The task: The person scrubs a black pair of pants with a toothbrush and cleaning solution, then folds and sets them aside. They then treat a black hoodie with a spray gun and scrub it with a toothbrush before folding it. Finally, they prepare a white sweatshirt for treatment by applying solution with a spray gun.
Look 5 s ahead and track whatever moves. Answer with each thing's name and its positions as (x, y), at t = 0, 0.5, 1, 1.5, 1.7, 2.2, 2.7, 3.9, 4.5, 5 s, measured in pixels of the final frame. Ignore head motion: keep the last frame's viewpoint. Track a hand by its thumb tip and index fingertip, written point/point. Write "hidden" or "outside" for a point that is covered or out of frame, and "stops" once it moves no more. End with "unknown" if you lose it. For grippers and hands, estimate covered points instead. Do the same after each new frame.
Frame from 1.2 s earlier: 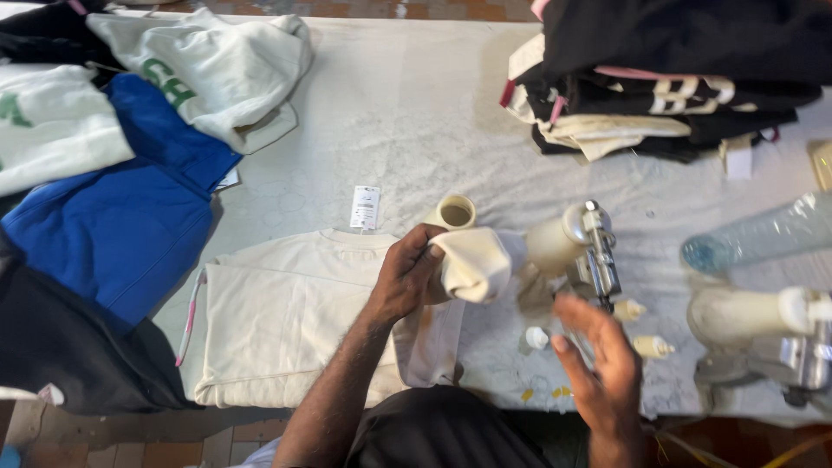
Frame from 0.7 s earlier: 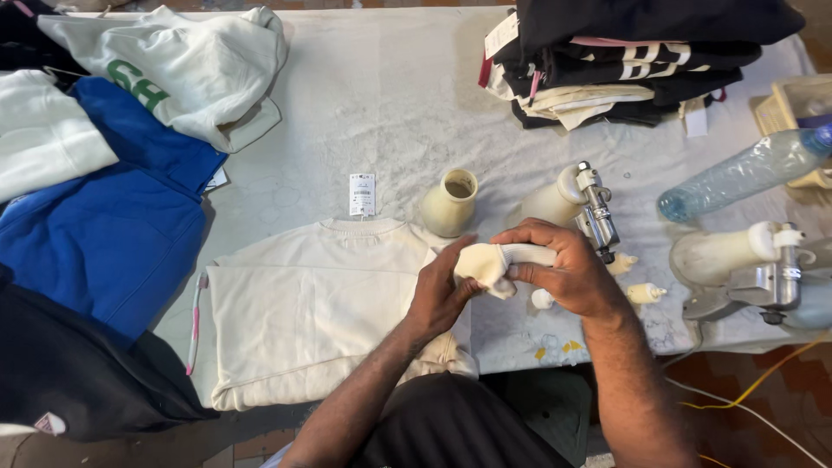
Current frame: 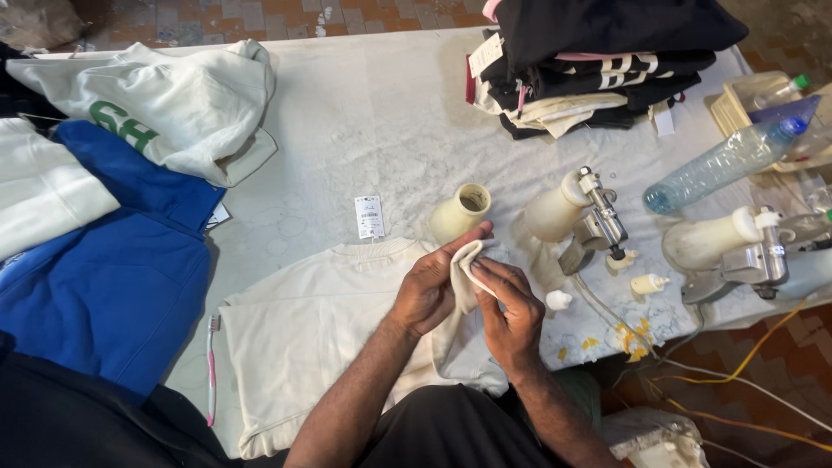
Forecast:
cream white sweatshirt: (341, 341) (348, 336) (368, 334) (369, 334) (366, 339) (366, 330) (374, 333) (396, 319) (392, 319) (390, 325)
left hand: (441, 251)/(482, 232) (454, 246)/(472, 246) (477, 188)/(456, 202) (454, 183)/(441, 196) (439, 159)/(439, 178) (282, 364)/(244, 351) (296, 339)/(330, 315) (288, 316)/(267, 302) (299, 453)/(291, 446) outside/(323, 466)
right hand: (477, 283)/(473, 265) (467, 310)/(461, 274) (501, 347)/(495, 340) (501, 350)/(495, 346) (496, 350)/(492, 341) (478, 367)/(473, 340) (439, 284)/(432, 258) (454, 323)/(476, 285) (487, 420)/(495, 414) (467, 412)/(472, 399)

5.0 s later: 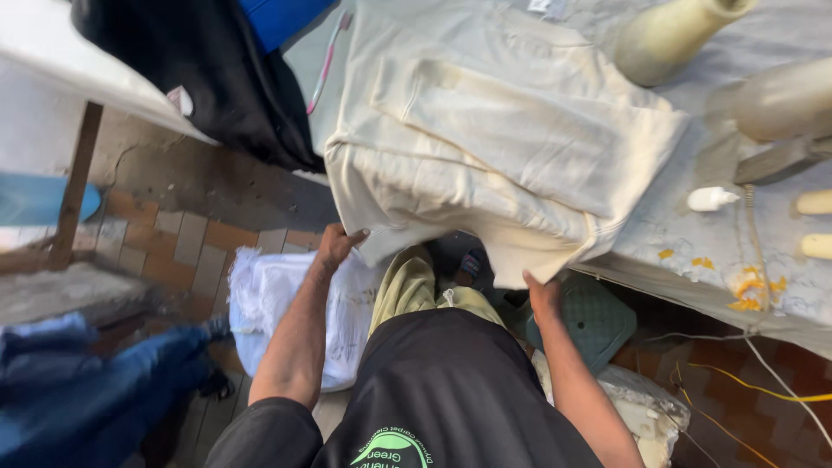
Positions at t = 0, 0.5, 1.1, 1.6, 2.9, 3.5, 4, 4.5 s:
cream white sweatshirt: (494, 143) (472, 190) (510, 128) (501, 131) (505, 148) (500, 151) (470, 198) (502, 147)
left hand: (375, 228)/(373, 226) (308, 272)/(306, 279) (321, 22)/(341, 15) (370, 106)/(356, 74) (366, 94)/(346, 70) (364, 151)/(359, 150) (296, 61)/(259, 24) (368, 133)/(340, 105)
right hand: (518, 261)/(528, 255) (536, 355)/(519, 362) (734, 173)/(704, 152) (590, 190)/(637, 174) (616, 193)/(677, 177) (611, 224)/(632, 221) (746, 251)/(793, 237) (603, 237)/(654, 240)

